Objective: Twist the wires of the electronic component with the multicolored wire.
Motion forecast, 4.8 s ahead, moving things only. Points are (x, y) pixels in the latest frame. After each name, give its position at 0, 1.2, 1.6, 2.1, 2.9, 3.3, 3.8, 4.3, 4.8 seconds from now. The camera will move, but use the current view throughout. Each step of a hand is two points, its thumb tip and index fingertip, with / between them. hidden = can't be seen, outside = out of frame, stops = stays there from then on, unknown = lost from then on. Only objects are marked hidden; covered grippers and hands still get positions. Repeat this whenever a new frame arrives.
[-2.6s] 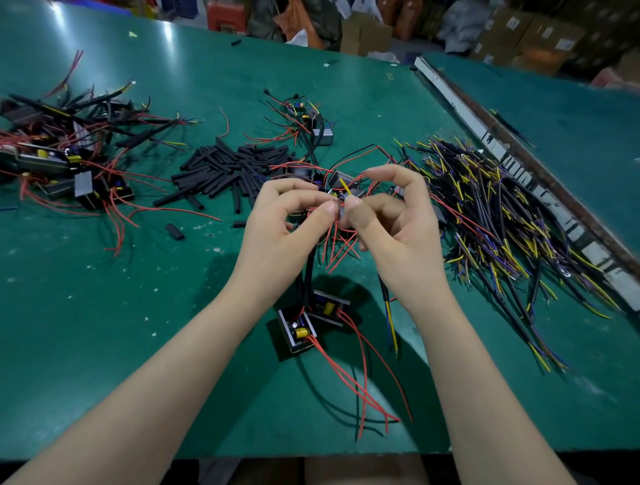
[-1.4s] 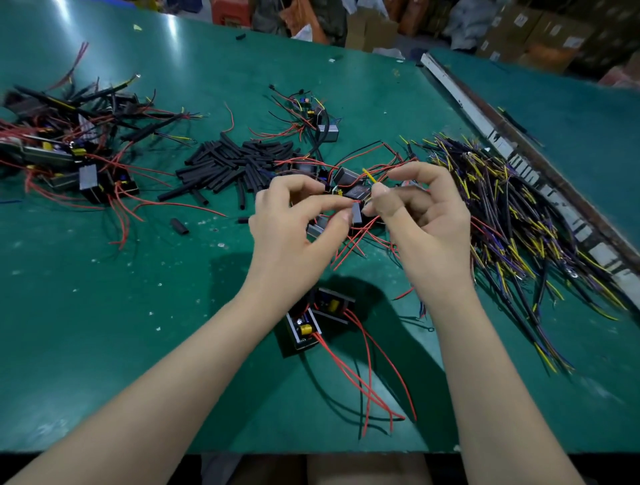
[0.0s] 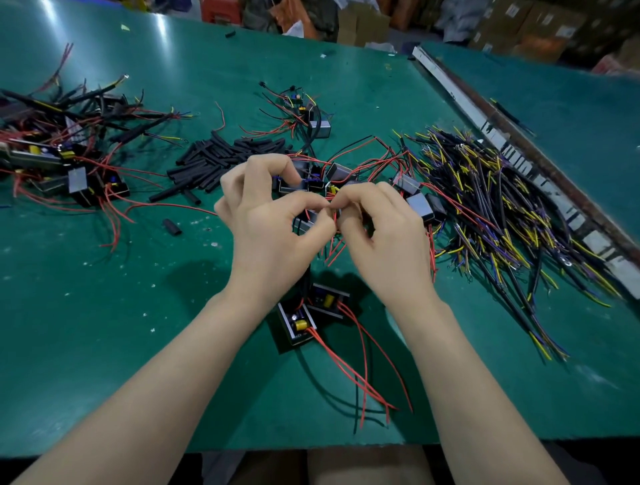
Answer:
twin-module electronic component with red wires: (307, 310) (304, 299) (303, 299) (303, 297) (295, 301) (293, 312) (294, 314) (297, 294) (298, 287)
black cable with yellow and purple wires: (366, 219) (362, 197) (352, 198) (345, 203) (338, 198) (361, 227) (359, 189) (373, 180) (359, 188)
left hand: (326, 205)/(327, 206) (335, 210)/(338, 202) (337, 214)/(341, 196) (331, 200)/(334, 197) (318, 196)/(324, 202) (331, 208)/(331, 218) (344, 220)/(350, 225) (328, 211)/(334, 211) (329, 202)/(337, 197)
right hand: (349, 211)/(331, 203) (358, 202)/(366, 184) (351, 201)/(354, 185) (344, 205)/(349, 188) (339, 199)/(337, 207) (339, 203)/(337, 207) (354, 191)/(355, 198) (365, 185)/(360, 182) (348, 194)/(344, 188)

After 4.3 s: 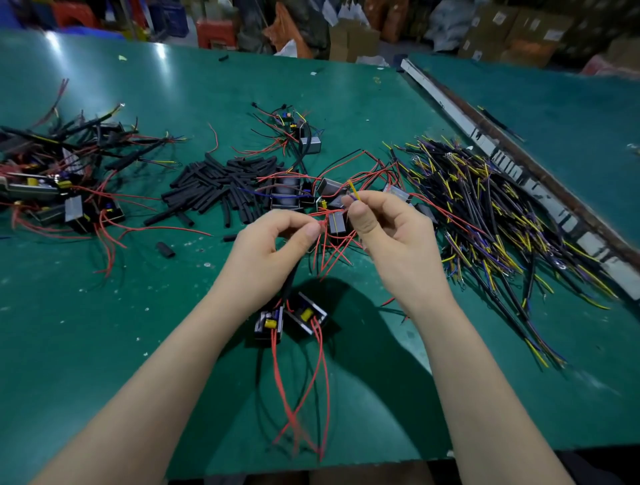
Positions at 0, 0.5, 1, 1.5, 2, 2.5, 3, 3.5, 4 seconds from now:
twin-module electronic component with red wires: (288, 312) (288, 305) (289, 306) (289, 308) (286, 311) (280, 328) (278, 332) (283, 326) (302, 320)
black cable with yellow and purple wires: (356, 196) (343, 205) (342, 207) (341, 208) (339, 212) (386, 290) (355, 245) (333, 215) (350, 248)
left hand: (315, 228)/(321, 228) (315, 219)/(322, 215) (321, 218)/(326, 216) (318, 213)/(325, 215) (315, 213)/(320, 218) (321, 242)/(322, 246) (316, 246)/(318, 248) (313, 226)/(320, 229) (308, 223)/(315, 221)
right hand: (348, 201)/(343, 198) (333, 210)/(329, 206) (330, 214)/(325, 211) (331, 216)/(326, 214) (328, 221)/(323, 220) (338, 247)/(332, 252) (328, 237)/(318, 231) (325, 222)/(357, 201) (312, 227)/(342, 206)

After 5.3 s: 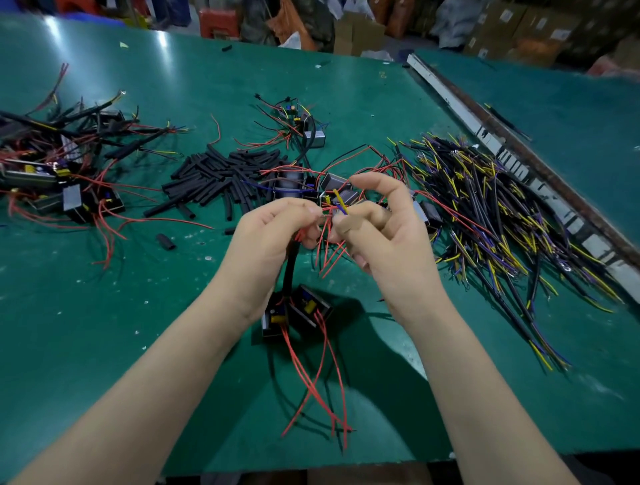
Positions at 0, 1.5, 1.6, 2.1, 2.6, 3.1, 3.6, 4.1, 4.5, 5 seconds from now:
twin-module electronic component with red wires: (290, 305) (291, 304) (290, 305) (288, 307) (283, 312) (281, 321) (291, 317) (289, 318) stops
black cable with yellow and purple wires: (343, 209) (352, 207) (351, 208) (356, 204) (352, 209) (349, 214) (358, 208) (379, 195) (369, 200) (356, 207)
left hand: (316, 213)/(328, 227) (330, 212)/(327, 212) (330, 213)/(327, 211) (328, 211)/(337, 210) (330, 225)/(338, 227) (329, 232)/(338, 231) (327, 225)/(340, 221) (332, 233)/(340, 235) (333, 230)/(339, 233) (331, 226)/(341, 229)
right hand: (337, 219)/(350, 184) (339, 216)/(363, 170) (337, 215)/(363, 169) (350, 214)/(363, 174) (346, 219)/(360, 177) (341, 221)/(358, 178) (352, 215)/(370, 174) (376, 207)/(395, 165) (359, 213)/(377, 175) (355, 222)/(364, 181)

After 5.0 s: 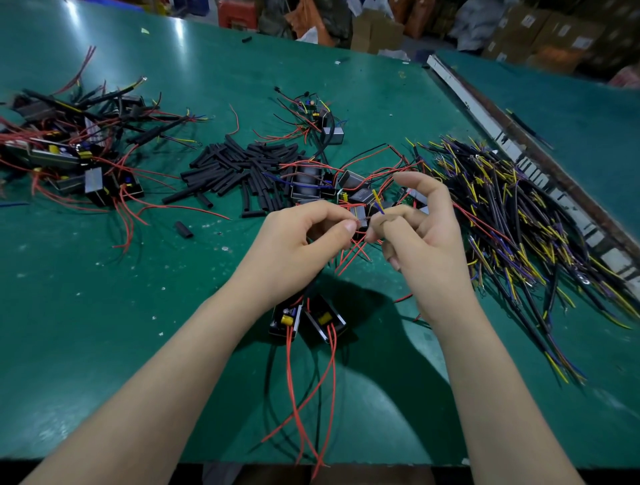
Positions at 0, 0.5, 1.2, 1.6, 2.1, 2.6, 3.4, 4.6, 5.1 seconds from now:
black cable with yellow and purple wires: (380, 207) (383, 207) (381, 207) (375, 210) (391, 220) (399, 251) (392, 222) (381, 243) (387, 242)
left hand: (354, 225)/(364, 228) (353, 224)/(364, 223) (350, 213)/(351, 210) (352, 215)/(349, 215) (312, 191)/(315, 198) (350, 209)/(349, 217) (349, 223)/(347, 230) (338, 200)/(333, 214) (344, 203)/(339, 210)
right hand: (377, 222)/(390, 181) (383, 226)/(391, 181) (375, 221)/(386, 181) (368, 222)/(380, 183) (392, 228)/(385, 205) (387, 228)/(384, 189) (376, 230)/(373, 201) (358, 217)/(353, 222) (362, 211)/(361, 217)

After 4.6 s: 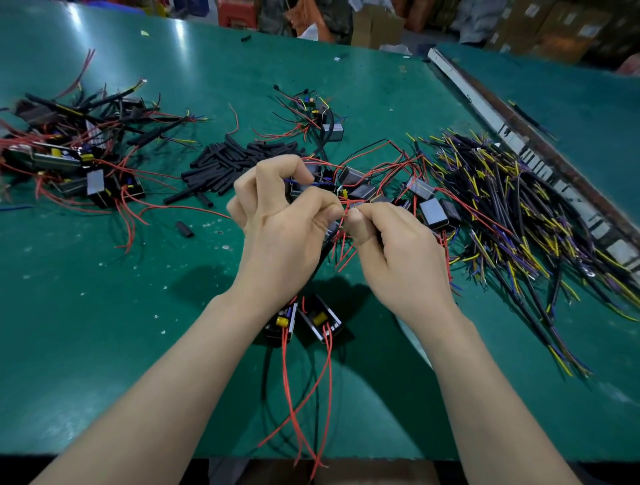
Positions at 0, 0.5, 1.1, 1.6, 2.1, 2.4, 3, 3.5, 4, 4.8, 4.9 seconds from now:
twin-module electronic component with red wires: (299, 314) (300, 314) (300, 315) (302, 311) (306, 301) (306, 302) (306, 301) (305, 302) (308, 298) (301, 304) (301, 304)
black cable with yellow and purple wires: (378, 238) (384, 237) (404, 234) (407, 225) (388, 229) stops
left hand: (333, 195)/(330, 210) (339, 198)/(336, 206) (343, 195)/(337, 206) (348, 217)/(347, 227) (336, 209)/(343, 213) (342, 207)/(349, 213) (342, 205)/(350, 204) (340, 204)/(351, 202) (340, 204)/(346, 193) (351, 202)/(352, 221) (350, 204)/(352, 224)
right hand: (354, 212)/(350, 218) (358, 206)/(358, 212) (379, 196)/(375, 202) (385, 206)/(379, 204) (366, 208)/(355, 206) (365, 210)/(355, 208) (359, 210)/(349, 206) (359, 210)/(349, 207) (358, 205)/(349, 206) (359, 210)/(349, 220) (361, 209)/(351, 221)

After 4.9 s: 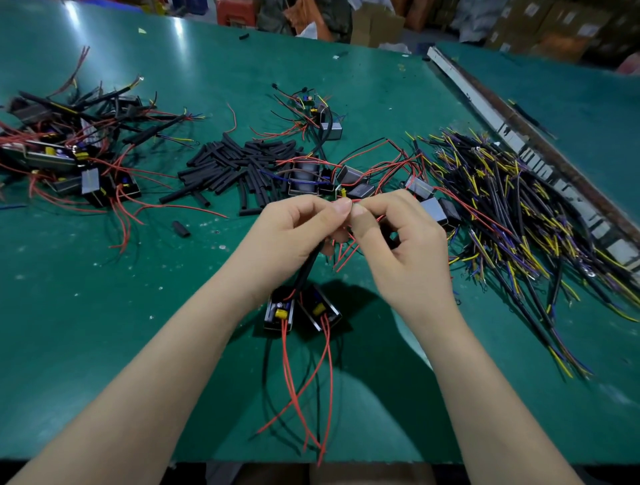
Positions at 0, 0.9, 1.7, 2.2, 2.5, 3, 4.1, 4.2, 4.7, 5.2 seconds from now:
twin-module electronic component with red wires: (299, 305) (293, 319) (276, 320) (291, 317) (289, 312) (284, 310) (278, 308) (277, 309) (290, 303) (288, 300)
black cable with yellow and purple wires: (387, 231) (372, 238) (398, 239) (362, 240) (382, 236) (376, 236) (395, 237) (391, 242) (380, 257) (377, 244)
left hand: (349, 203)/(351, 224) (335, 213)/(326, 230) (347, 223)/(346, 241) (331, 204)/(323, 220) (335, 211)/(343, 223) (334, 224)/(336, 223) (340, 223)/(347, 234) (341, 225)/(346, 233) (345, 222)/(341, 226) (333, 213)/(339, 220)
right hand: (360, 209)/(350, 220) (354, 217)/(347, 217) (353, 228)/(354, 226) (342, 231)/(341, 228) (352, 213)/(352, 217) (353, 215)/(354, 219) (351, 219)/(351, 231) (350, 220)/(349, 234) (352, 216)/(347, 233) (363, 209)/(360, 218)

